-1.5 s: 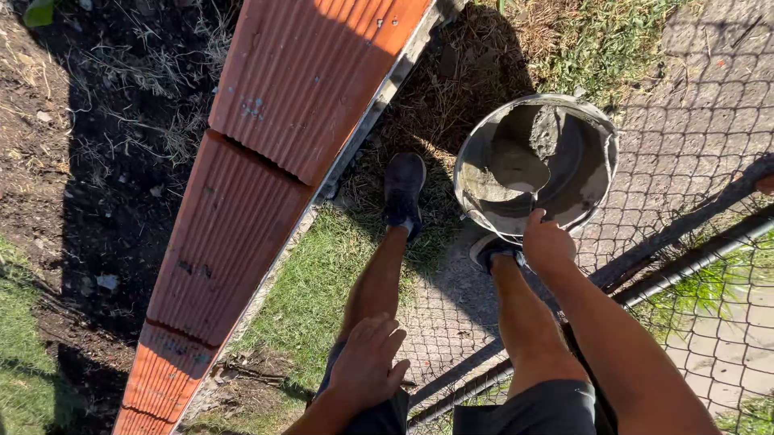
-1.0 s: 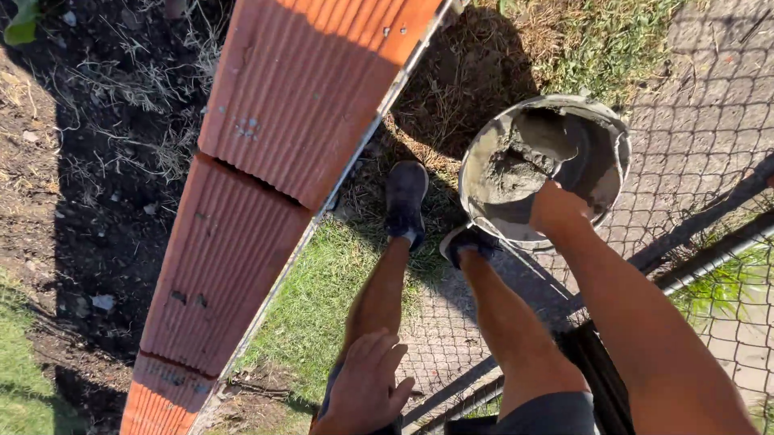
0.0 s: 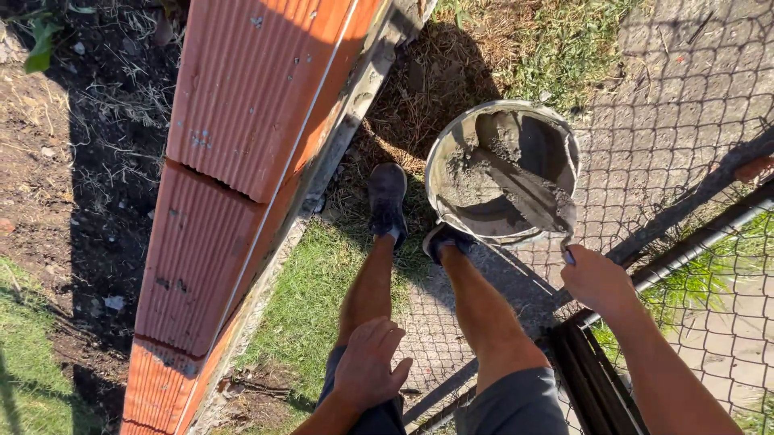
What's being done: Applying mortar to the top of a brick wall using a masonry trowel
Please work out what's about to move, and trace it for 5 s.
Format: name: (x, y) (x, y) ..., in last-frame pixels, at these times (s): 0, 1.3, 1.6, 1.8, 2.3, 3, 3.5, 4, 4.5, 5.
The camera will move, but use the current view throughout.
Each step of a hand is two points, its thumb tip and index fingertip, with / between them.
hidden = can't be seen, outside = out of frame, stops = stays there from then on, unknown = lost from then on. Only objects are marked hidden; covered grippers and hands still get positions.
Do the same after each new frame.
metal masonry trowel: (538, 203) outside outside outside outside outside outside outside outside outside
left hand: (409, 361)/(403, 333) (417, 324)/(402, 306) (391, 312)/(378, 301) (389, 307)/(378, 293) (399, 299)/(387, 285) (403, 303)/(392, 290) (401, 302)/(389, 292) (397, 299)/(389, 288) (399, 295)/(391, 285) (417, 290)/(408, 280)
right hand: (573, 269)/(572, 274) outside outside outside outside outside (395, 90)/(415, 42) (448, 42)/outside (471, 4)/outside outside

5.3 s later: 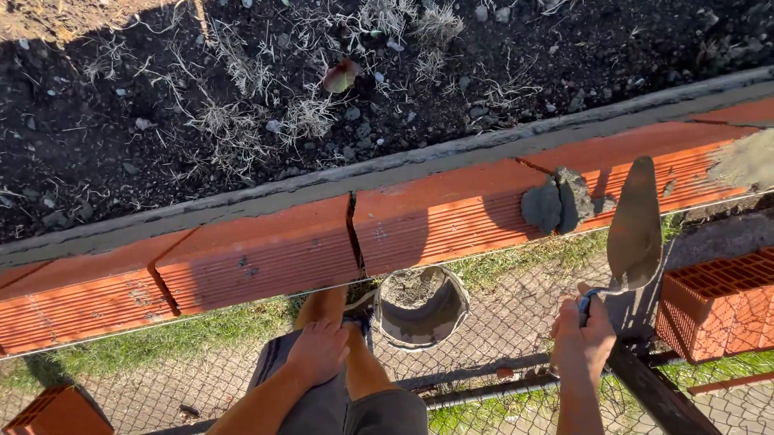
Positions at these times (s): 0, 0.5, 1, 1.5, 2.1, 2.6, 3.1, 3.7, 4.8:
metal masonry trowel: (634, 236) (590, 237) (581, 237) (544, 247) (593, 242) (576, 228) (589, 240) (621, 303) (415, 302)
left hand: (349, 349)/(343, 338) (348, 348)/(345, 335) (343, 350)/(340, 336) (338, 347)/(336, 331) (336, 347)/(334, 332) (336, 349)/(336, 330) (335, 347)/(331, 336) (333, 351)/(327, 341) (291, 423)/(293, 404)
right hand: (572, 304)/(579, 284) (543, 309)/(546, 289) (546, 309)/(546, 289) (504, 311)/(512, 293) (534, 308)/(543, 287) (531, 297)/(535, 281) (529, 309)/(533, 289) (550, 363)/(539, 350) (426, 331)/(433, 337)

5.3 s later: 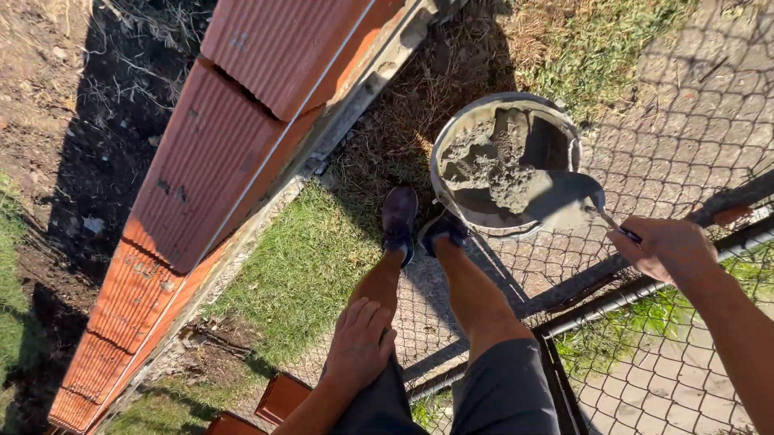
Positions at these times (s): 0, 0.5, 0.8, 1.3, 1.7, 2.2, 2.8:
metal masonry trowel: (562, 199) outside outside outside outside outside outside
left hand: (394, 334)/(387, 313) (417, 296)/(403, 283) (397, 282)/(387, 271) (394, 257)/(382, 246) (387, 257)/(377, 247) stops
right hand: (613, 239)/(635, 242) outside outside outside outside outside outside

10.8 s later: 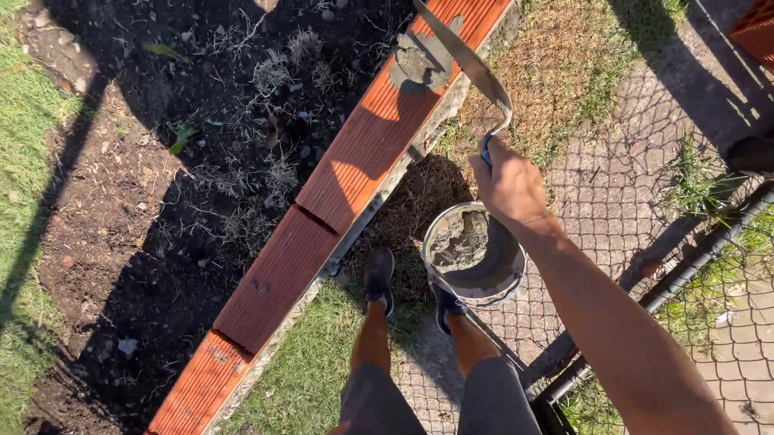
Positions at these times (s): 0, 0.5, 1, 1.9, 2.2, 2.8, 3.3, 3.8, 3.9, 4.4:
metal masonry trowel: (474, 70) (455, 81) (526, 124) (473, 270) (489, 273) (448, 181) (400, 162) (371, 231) (366, 231) (371, 239)
right hand: (469, 159)/(484, 155) (459, 158)/(473, 157) (494, 204)/(497, 200) (491, 290)/(500, 298) (515, 296)/(526, 304) (496, 205)/(526, 216) (424, 235)/(432, 235) (378, 311)/(385, 292) (373, 318)/(384, 311) (372, 315)/(382, 295)

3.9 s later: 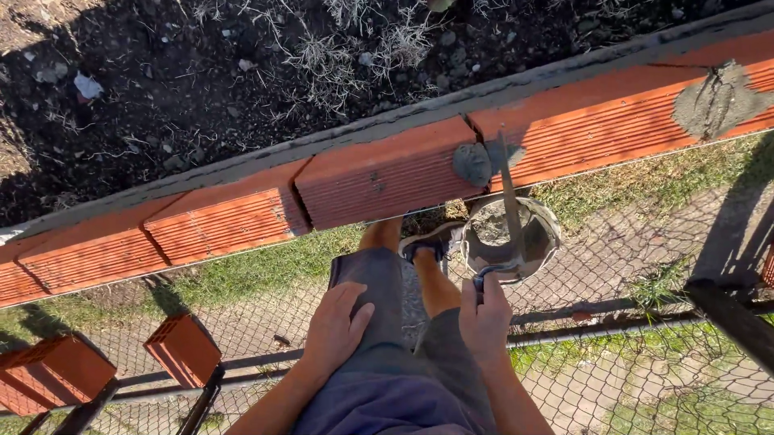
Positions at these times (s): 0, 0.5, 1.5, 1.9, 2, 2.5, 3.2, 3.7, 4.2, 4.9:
metal masonry trowel: (510, 203) (495, 205) (642, 203) (738, 144) (719, 128) (710, 133) (550, 287) (493, 246) (499, 274) (773, 129)
left hand: (370, 308)/(365, 289) (367, 307)/(363, 289) (372, 301)/(368, 286) (374, 309)/(371, 292) (372, 310)/(368, 293) (373, 303)/(369, 286) (353, 311)/(350, 290) unknown
right hand: (467, 282)/(474, 280) (455, 273)/(466, 257) (568, 265)/(569, 255) (660, 215)/(660, 203) (659, 205)/(656, 194) (657, 205)/(660, 199) (548, 319)/(541, 334) (488, 266)/(487, 276) (513, 303)/(515, 311) outside

